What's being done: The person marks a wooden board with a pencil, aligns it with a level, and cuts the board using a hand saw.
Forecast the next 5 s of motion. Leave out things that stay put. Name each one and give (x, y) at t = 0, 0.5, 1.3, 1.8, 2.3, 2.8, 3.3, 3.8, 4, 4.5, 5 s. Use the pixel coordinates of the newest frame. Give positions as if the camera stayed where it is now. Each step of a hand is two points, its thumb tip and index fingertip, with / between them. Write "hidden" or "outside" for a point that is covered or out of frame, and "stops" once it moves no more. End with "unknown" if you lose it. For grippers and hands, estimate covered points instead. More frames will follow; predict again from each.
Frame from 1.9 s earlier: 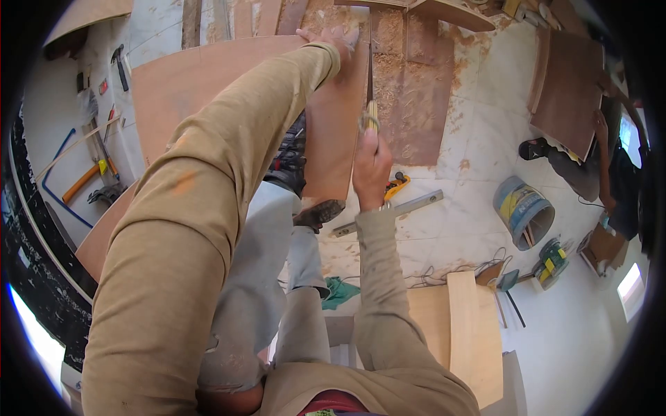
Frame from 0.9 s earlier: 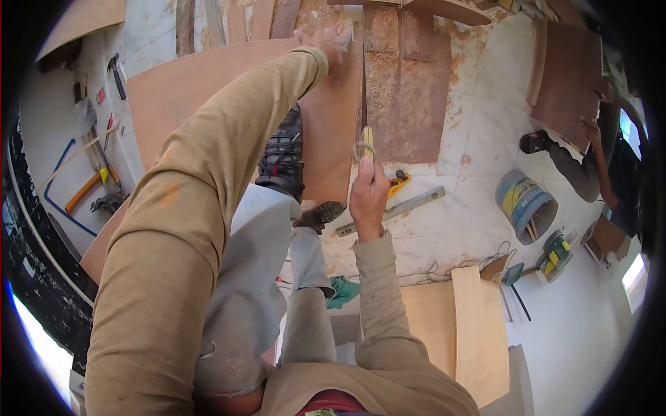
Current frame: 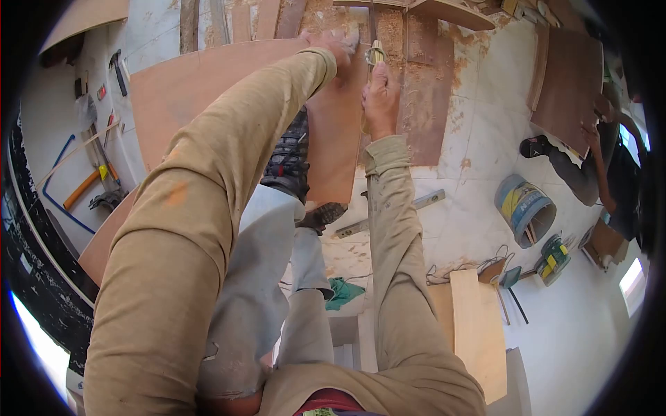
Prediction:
hand saw with wooden handle: (376, 48) (375, 46) (375, 109) (375, 104) (375, 100) (376, 79) (376, 51) (375, 53) (375, 149) (373, 142) (371, 139)
left hand: (341, 85)/(350, 38) (346, 79)/(351, 33) (341, 76)/(350, 40) (339, 83)/(350, 41) (340, 82)/(352, 38) (341, 82)/(354, 41) (350, 75)/(352, 40) (349, 78)/(354, 40) (342, 75)/(353, 41) (342, 73)/(353, 42) (342, 85)/(353, 43)
right hand: (378, 74)/(366, 82) (378, 69)/(371, 69) (375, 130)/(369, 122) (375, 120)/(368, 117) (374, 120)/(368, 118) (379, 101)/(370, 106) (377, 73)/(370, 74) (376, 77)/(369, 79) (376, 164)/(369, 153) (373, 154)/(366, 148) (374, 148)/(362, 151)

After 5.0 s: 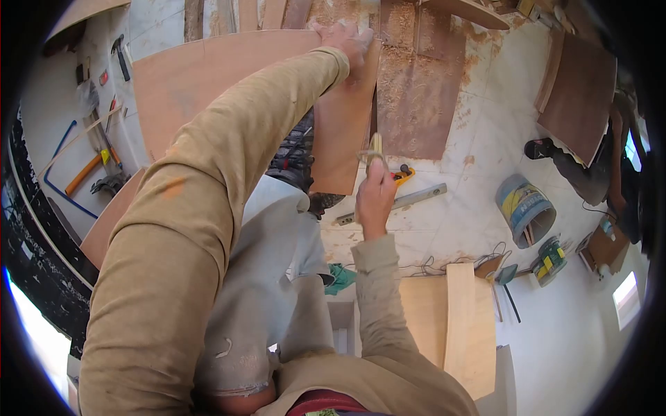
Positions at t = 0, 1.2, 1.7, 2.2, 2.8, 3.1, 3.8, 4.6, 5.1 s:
hand saw with wooden handle: (377, 135) (385, 60) (386, 57) (387, 44) (381, 100) (387, 57) (384, 80) (382, 140) (382, 135)
right hand: (379, 145)/(367, 146) (384, 85)/(378, 80) (385, 85)/(374, 93) (386, 69)/(377, 69) (383, 118)/(374, 114) (386, 82)/(376, 82) (383, 106)/(372, 107) (382, 156)/(372, 150) (383, 147)/(376, 135)

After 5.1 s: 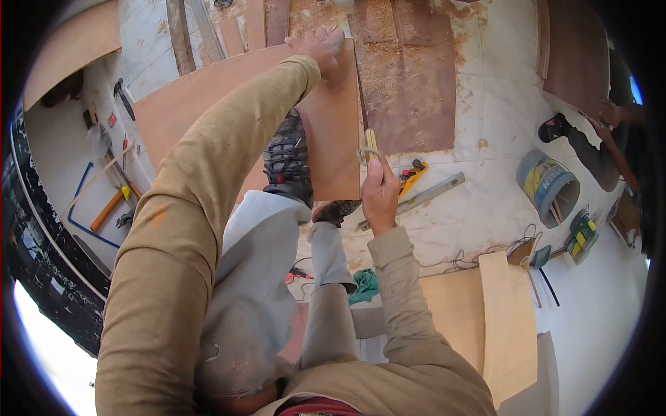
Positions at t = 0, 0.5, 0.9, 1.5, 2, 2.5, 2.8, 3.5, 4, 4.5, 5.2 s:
hand saw with wooden handle: (369, 132) (363, 101) (370, 141) (360, 72) (359, 52) (356, 39) (363, 84) (360, 49) (365, 103) (361, 76) (361, 73)
right hand: (371, 145)/(365, 134) (368, 118)/(361, 118) (373, 154)/(361, 151) (364, 93)/(358, 97) (363, 84)/(357, 87) (361, 64)/(355, 72) (365, 97)/(358, 98) (362, 68)/(355, 69) (370, 122)/(362, 118) (366, 98)/(358, 98) (365, 104)/(359, 104)

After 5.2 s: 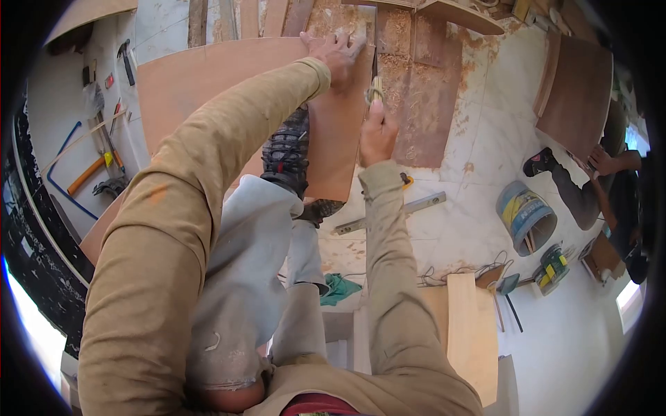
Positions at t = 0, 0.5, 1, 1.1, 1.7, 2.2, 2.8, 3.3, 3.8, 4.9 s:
hand saw with wooden handle: (377, 81) (376, 89) (376, 92) (374, 142) (374, 126) (374, 106) (378, 63) (372, 160) (371, 145) (378, 62)
left hand: (337, 87)/(360, 39) (337, 88)/(359, 41) (337, 90)/(362, 41) (335, 89)/(361, 40) (350, 75)/(352, 40) (349, 67)/(350, 42) stops
right hand: (375, 111)/(367, 110) (376, 117)/(365, 122) (377, 117)/(365, 128) (376, 156)/(362, 161) (375, 140)/(366, 137) (374, 124)/(363, 125) (375, 86)/(368, 85) (370, 166)/(363, 158) (371, 158)/(364, 151) (376, 87)/(367, 90)

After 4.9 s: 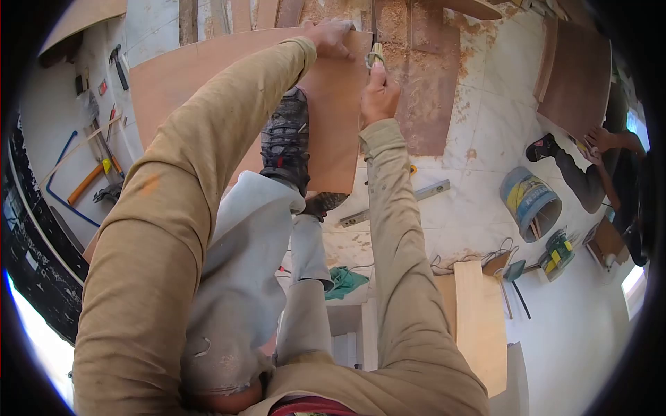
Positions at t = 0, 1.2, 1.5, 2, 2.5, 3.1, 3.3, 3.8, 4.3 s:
hand saw with wooden handle: (377, 49) (376, 57) (376, 87) (378, 67) (374, 85) (372, 127) (370, 123) (369, 131) (376, 107)
left hand: (349, 59)/(347, 29) (351, 57)/(350, 30) (351, 58)/(350, 31) (352, 61)/(349, 33) (349, 60)/(349, 29) (341, 70)/(348, 27) (339, 72)/(349, 27) (326, 76)/(340, 24) (328, 76)/(344, 24)
right hand: (376, 74)/(366, 78) (377, 80)/(368, 87) (376, 102)/(369, 100) (377, 90)/(368, 93) (371, 115)/(365, 111) (371, 149)/(365, 138) (370, 144)/(363, 136) (371, 146)/(363, 142) (377, 130)/(362, 144)

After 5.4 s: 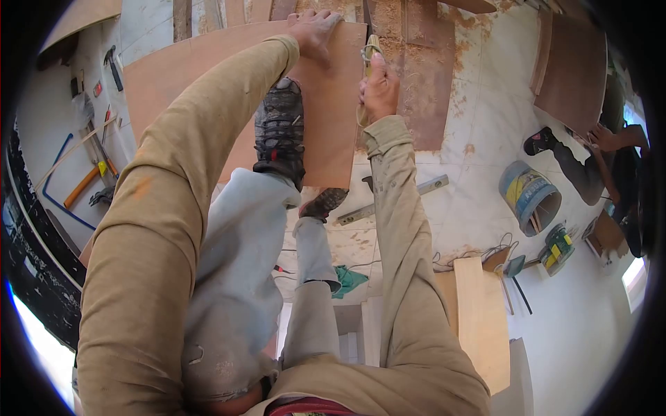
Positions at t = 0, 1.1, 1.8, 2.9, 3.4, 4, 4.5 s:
hand saw with wooden handle: (373, 43) (371, 51) (369, 143) (371, 58) (371, 138) (370, 50) (370, 47)
right hand: (375, 63)/(358, 73) (375, 70)/(361, 82) (372, 152)/(360, 144) (372, 82)/(362, 85) (374, 153)/(361, 149) (370, 79)/(360, 84) (369, 78)/(359, 82)

